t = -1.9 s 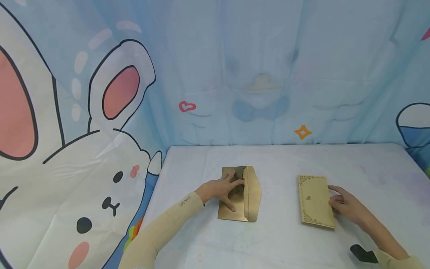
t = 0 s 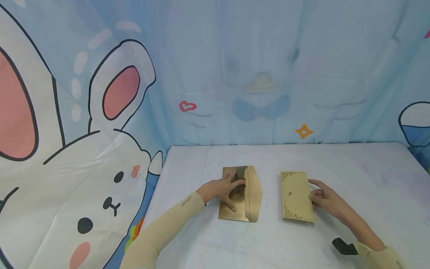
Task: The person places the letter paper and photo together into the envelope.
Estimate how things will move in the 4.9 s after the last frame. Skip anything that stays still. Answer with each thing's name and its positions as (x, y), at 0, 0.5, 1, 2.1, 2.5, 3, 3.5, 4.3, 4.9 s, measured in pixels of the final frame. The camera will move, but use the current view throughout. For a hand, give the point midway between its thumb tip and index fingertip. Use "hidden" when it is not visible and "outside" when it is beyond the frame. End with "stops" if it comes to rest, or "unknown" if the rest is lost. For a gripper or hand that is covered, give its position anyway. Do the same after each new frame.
folded cream letter paper with ornate border: (297, 196) (293, 196) (289, 195) (278, 191) (272, 190) (267, 191) (261, 192) (258, 191) (255, 192)
right hand: (318, 186) (315, 186) (310, 185) (298, 181) (292, 179) (286, 179) (280, 180) (277, 180) (274, 181)

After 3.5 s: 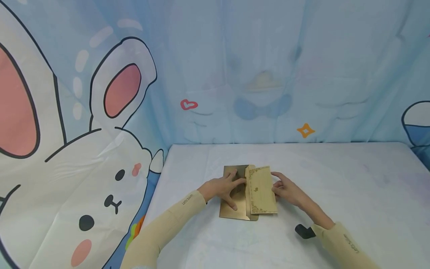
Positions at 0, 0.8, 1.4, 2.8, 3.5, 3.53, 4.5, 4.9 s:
folded cream letter paper with ornate border: (262, 191) (259, 190) (256, 191) (250, 190) stops
right hand: (282, 179) (279, 179) (275, 180) (266, 181) (264, 181) (264, 181) (259, 180) (258, 180)

